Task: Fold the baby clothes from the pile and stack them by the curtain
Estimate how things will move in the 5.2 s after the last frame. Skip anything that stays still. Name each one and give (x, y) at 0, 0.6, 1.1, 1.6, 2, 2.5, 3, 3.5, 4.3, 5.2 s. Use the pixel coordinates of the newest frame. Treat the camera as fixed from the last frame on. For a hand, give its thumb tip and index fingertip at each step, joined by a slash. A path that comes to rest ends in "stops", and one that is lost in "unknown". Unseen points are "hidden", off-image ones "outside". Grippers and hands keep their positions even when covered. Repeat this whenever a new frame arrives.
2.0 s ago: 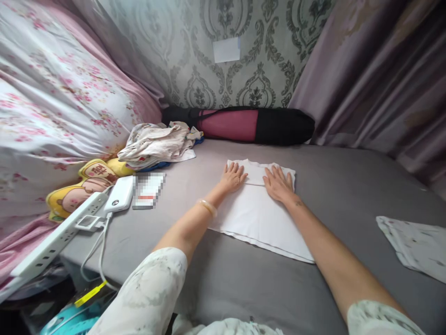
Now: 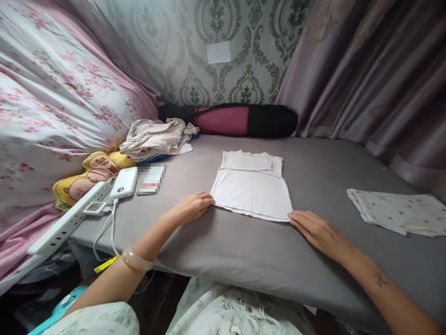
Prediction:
white baby shirt: (252, 186) (252, 179) (254, 171) (253, 167) stops
left hand: (210, 205)/(217, 206) (213, 190)/(215, 190) (219, 160)/(223, 161) (224, 154)/(226, 152) (225, 152)/(226, 151) (226, 152)/(223, 154) (222, 173)/(217, 176) (220, 172)/(217, 174) (247, 163)/(248, 156) (238, 160)/(231, 155)
right hand: (294, 225)/(284, 219) (298, 206)/(291, 206) (289, 168)/(287, 167) (283, 159)/(284, 161) (282, 157)/(284, 160) (283, 157)/(285, 164) (283, 181)/(283, 183) (280, 181)/(284, 184) (250, 163)/(248, 156) (269, 165)/(275, 159)

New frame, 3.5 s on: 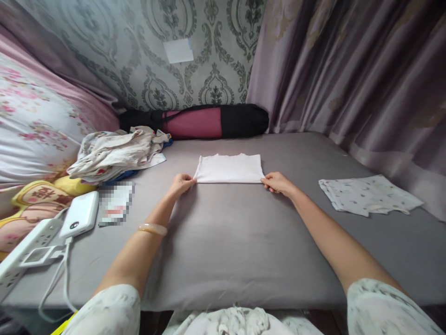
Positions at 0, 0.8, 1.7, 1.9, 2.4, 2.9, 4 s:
left hand: (197, 181)/(194, 184) (225, 167)/(225, 159) (215, 165)/(208, 160) (211, 166)/(205, 161) (217, 163)/(212, 156) (217, 166)/(213, 160) (220, 170)/(216, 163)
right hand: (259, 181)/(262, 183) (227, 167)/(225, 159) (247, 166)/(252, 159) (248, 166)/(255, 159) (242, 161)/(244, 154) unknown

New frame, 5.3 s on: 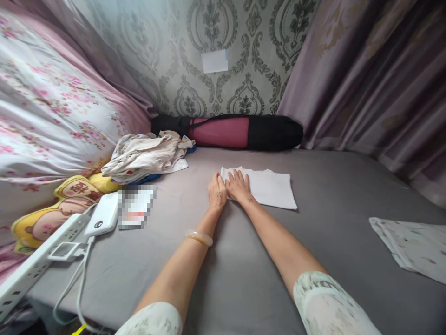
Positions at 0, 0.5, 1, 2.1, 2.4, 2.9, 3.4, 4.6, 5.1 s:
white baby shirt: (256, 188) (256, 187) (253, 187) (253, 186) (255, 187) (254, 187) (252, 187) (258, 199) (256, 206)
left hand: (219, 177)/(219, 172) (213, 176)/(213, 170) (236, 183)/(234, 174) (239, 188)/(237, 179) (240, 188)/(235, 178) (233, 175)/(231, 177) unknown
right hand: (226, 180)/(229, 173) (217, 180)/(217, 173) (247, 184)/(247, 175) (262, 183)/(261, 176) (272, 185)/(277, 177) (278, 179)/(276, 179) (279, 177)/(278, 174) (302, 210)/(289, 205) (304, 227)/(287, 221)

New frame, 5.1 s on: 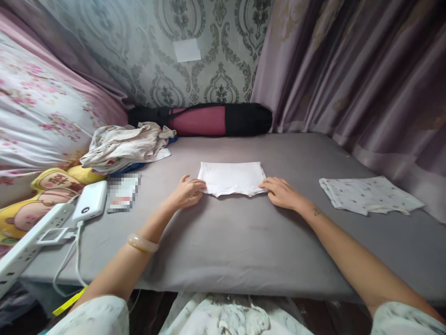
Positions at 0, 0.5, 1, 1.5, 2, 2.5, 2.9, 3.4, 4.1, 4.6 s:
left hand: (200, 192)/(207, 190) (229, 174)/(228, 165) (228, 173)/(225, 167) (222, 171)/(216, 166) (215, 174)/(213, 167) (224, 174)/(220, 167) (233, 182)/(228, 172) (213, 176)/(209, 169) (209, 177)/(208, 171) (207, 177)/(207, 171)
right hand: (271, 190)/(258, 188) (232, 175)/(229, 166) (232, 174)/(231, 167) (243, 171)/(246, 165) (250, 173)/(251, 166) (246, 171)/(248, 163) (237, 178)/(239, 169) (248, 170)/(250, 163) (235, 171)/(237, 165) (229, 173)/(232, 165)

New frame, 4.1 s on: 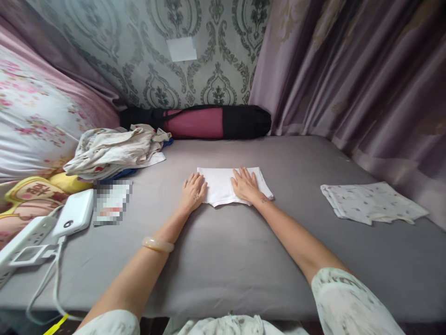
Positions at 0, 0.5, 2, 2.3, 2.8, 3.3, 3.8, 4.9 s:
left hand: (206, 184)/(205, 177) (204, 184)/(204, 177) (186, 176)/(190, 173) (192, 178)/(193, 173) (214, 187)/(212, 179) (226, 187)/(221, 177) (228, 180)/(225, 173) (213, 186)/(209, 177)
right hand: (233, 178)/(235, 170) (227, 179)/(230, 171) (193, 178)/(196, 170) (200, 179)/(203, 169) (218, 185)/(218, 175) (231, 183)/(233, 174) (236, 180)/(235, 172) (250, 187)/(250, 177)

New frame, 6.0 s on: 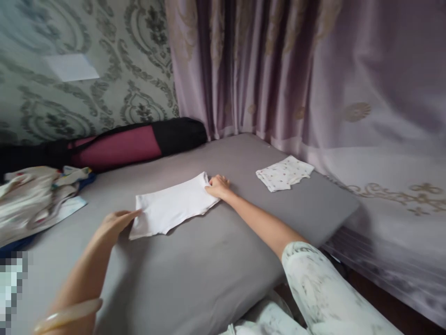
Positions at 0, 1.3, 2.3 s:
white baby shirt: (173, 206) (288, 165) (280, 173)
right hand: (207, 187)/(209, 186) (313, 140)/(309, 141) (289, 161)/(292, 155)

